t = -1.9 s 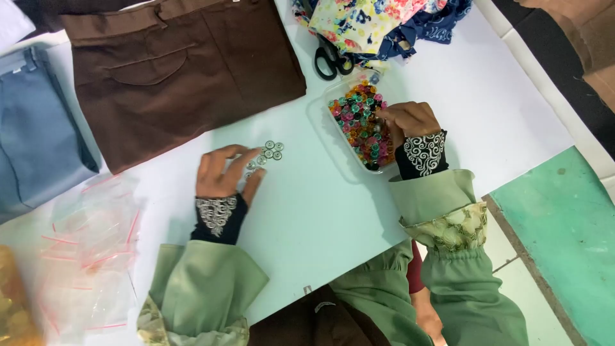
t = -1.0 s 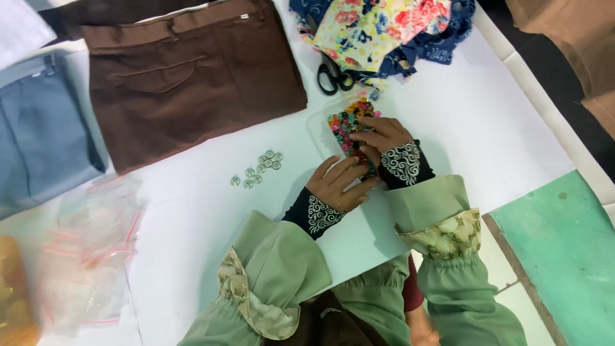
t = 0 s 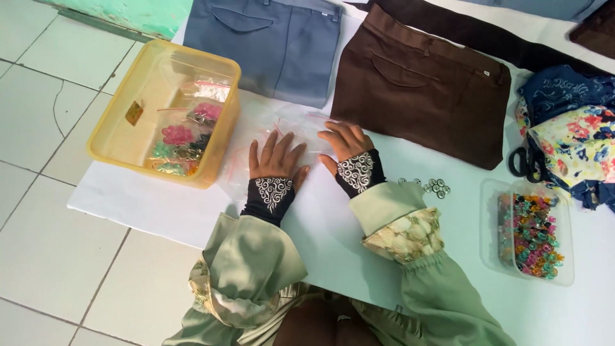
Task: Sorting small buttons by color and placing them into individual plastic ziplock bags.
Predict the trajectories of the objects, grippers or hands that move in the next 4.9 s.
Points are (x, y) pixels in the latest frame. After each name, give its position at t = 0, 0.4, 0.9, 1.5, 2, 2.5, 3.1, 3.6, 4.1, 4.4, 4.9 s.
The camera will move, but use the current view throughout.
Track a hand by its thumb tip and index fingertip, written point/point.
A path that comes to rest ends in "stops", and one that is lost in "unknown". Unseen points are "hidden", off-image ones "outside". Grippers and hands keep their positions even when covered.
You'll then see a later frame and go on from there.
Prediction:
small clear ziplock bag: (309, 127) (319, 132) (408, 139) (407, 154) (414, 167) (411, 173) (407, 163) (407, 158) (400, 169) (403, 173) (395, 177)
left hand: (306, 168)/(302, 145) (306, 168)/(300, 145) (397, 167)/(395, 153) (410, 153)/(409, 151) (414, 173)/(408, 168) (413, 174)/(410, 170) (401, 165)/(391, 135) (396, 152)/(387, 133) (409, 179)/(423, 150) (407, 175)/(422, 159) (401, 172)/(405, 165)
right hand: (323, 156)/(319, 133) (333, 136)/(333, 131) (422, 157)/(419, 155) (421, 173)/(440, 156) (420, 177)/(424, 167) (418, 179)/(420, 170) (428, 176)/(427, 175) (430, 173)/(429, 173) (408, 180)/(408, 180) (403, 183)/(402, 172) (396, 190)/(391, 178)

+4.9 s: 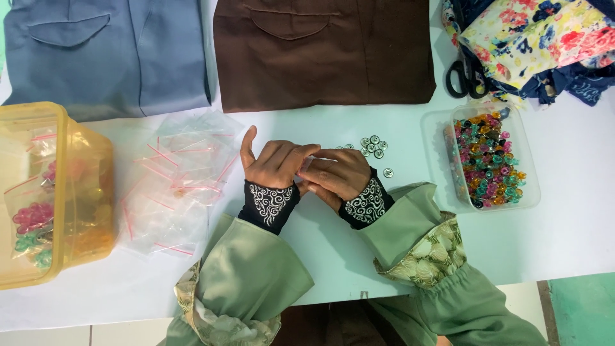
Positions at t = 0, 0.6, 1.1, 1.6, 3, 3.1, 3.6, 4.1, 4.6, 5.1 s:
small clear ziplock bag: (306, 165) (296, 174) (316, 143) (313, 148) (319, 155) (305, 146) (296, 140) (305, 149) (323, 162) (291, 140)
left hand: (310, 157)/(310, 148) (318, 168)/(312, 160) (337, 142)/(327, 130) (339, 147)/(330, 132) (335, 158)/(328, 147) (330, 143)/(319, 134) (321, 134)/(309, 125) (329, 145)/(320, 134) (335, 158)/(328, 152) (319, 139)/(306, 127)
right hand: (309, 182)/(298, 171) (344, 190)/(347, 163) (323, 165)/(337, 122) (331, 155)/(327, 151) (337, 149)/(327, 145) (347, 138)/(348, 129) (332, 163)/(321, 155) (345, 151)/(341, 147) (332, 171)/(323, 163) (319, 187)/(307, 172)

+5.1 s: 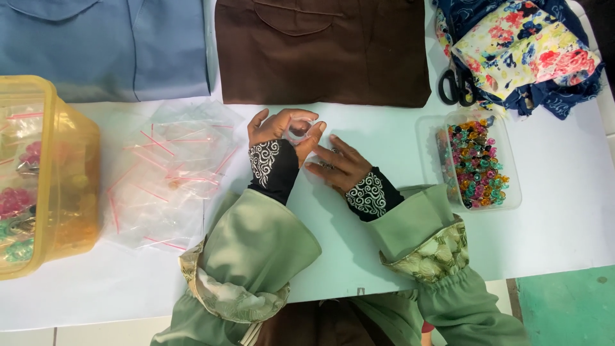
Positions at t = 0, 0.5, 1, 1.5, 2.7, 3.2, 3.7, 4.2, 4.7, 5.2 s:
small clear ziplock bag: (299, 130) (308, 135) (331, 155) (320, 148) (330, 158) (326, 152) (335, 159) (317, 143) (321, 147) (333, 158)
left hand: (326, 130)/(315, 118) (332, 137)/(324, 124) (345, 153)/(341, 144) (337, 147)/(332, 140) (344, 160)/(339, 150) (343, 156)/(339, 141) (347, 159)/(341, 152) (330, 145)/(332, 132) (330, 150)/(334, 136) (346, 161)/(337, 152)
right hand: (322, 180)/(309, 165) (342, 163)/(331, 155) (358, 150)/(353, 146) (355, 170)/(358, 149) (339, 157)/(340, 150) (360, 164)/(357, 164) (345, 163)/(346, 155) (337, 172)/(331, 166) (354, 162)/(348, 160) (347, 164)/(347, 156)

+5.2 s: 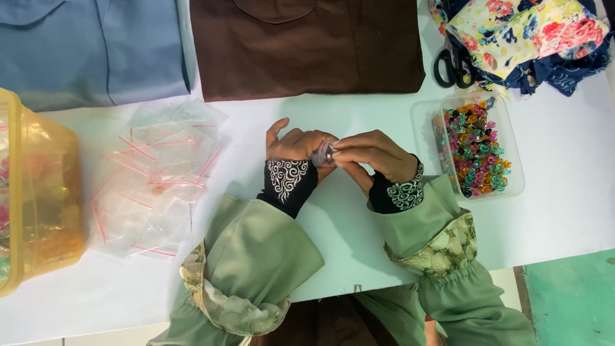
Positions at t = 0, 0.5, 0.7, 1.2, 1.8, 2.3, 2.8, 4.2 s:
small clear ziplock bag: (325, 153) (313, 143) (314, 144) (317, 147) (326, 144) (342, 144) (344, 144) (323, 121)
left hand: (339, 154)/(328, 146) (329, 143)/(323, 132) (332, 141)/(323, 133) (330, 145)/(328, 138) (348, 160)/(333, 126) (353, 168)/(350, 142) (339, 170)/(349, 149) (337, 145)/(324, 113)
right hand: (336, 159)/(334, 152) (329, 149)/(326, 151) (340, 150)/(333, 148) (347, 145)/(347, 139) (342, 146)/(340, 143) (362, 133)/(365, 122) (364, 127)/(365, 127) (338, 151)/(345, 127)

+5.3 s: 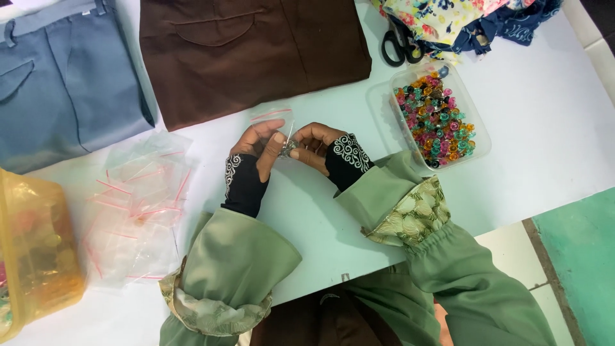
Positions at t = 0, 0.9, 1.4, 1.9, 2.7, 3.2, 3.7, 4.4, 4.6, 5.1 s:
small clear ziplock bag: (276, 133) (289, 125) (285, 127) (279, 130) (271, 134) (261, 136) (263, 134) (271, 137) (270, 137) (265, 135)
left hand: (285, 136)/(282, 122) (292, 151)/(282, 128) (295, 152)/(285, 129) (289, 151)/(276, 153) (286, 155)/(279, 133) (283, 156)/(276, 136) (280, 157)/(274, 135) (282, 162)/(283, 137) (285, 157)/(278, 132) (292, 156)/(278, 130)
right hand: (294, 153)/(298, 142) (299, 142)/(300, 137) (296, 145)/(299, 142) (295, 146)/(295, 144) (288, 149)/(290, 146) (280, 149)/(280, 145) (282, 147)/(283, 145) (290, 147)/(290, 143) (289, 148)/(290, 144) (282, 141)/(282, 137)

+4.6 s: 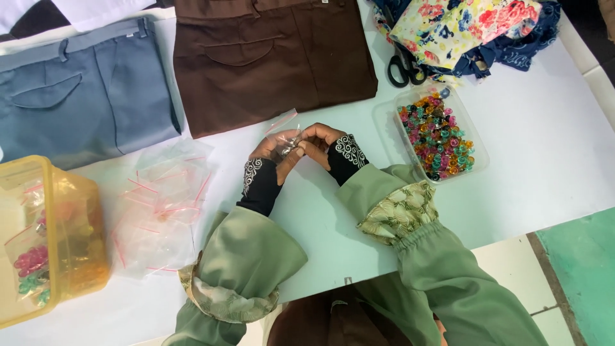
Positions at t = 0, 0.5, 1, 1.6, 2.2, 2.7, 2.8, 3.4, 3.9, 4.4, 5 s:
small clear ziplock bag: (285, 135) (281, 133) (286, 131) (298, 126) (292, 119) (291, 118) (290, 120) (291, 106) (294, 113) (292, 117) (292, 123)
left hand: (298, 153)/(293, 130) (305, 151)/(292, 129) (298, 149)/(285, 124) (291, 138)/(287, 124) (289, 135)/(283, 121) (292, 138)/(285, 123) (290, 136)/(283, 123) (305, 146)/(292, 122) (289, 137)/(284, 121) (292, 143)/(282, 126) (290, 141)/(283, 127)
right hand: (302, 145)/(302, 142) (295, 138)/(296, 135) (299, 133)/(297, 133) (301, 129)/(302, 131) (298, 135)/(299, 132) (302, 131)/(300, 127) (295, 141)/(298, 127) (299, 132)/(299, 124) (300, 136)/(303, 127) (298, 139)/(308, 139) (298, 140)/(303, 134)

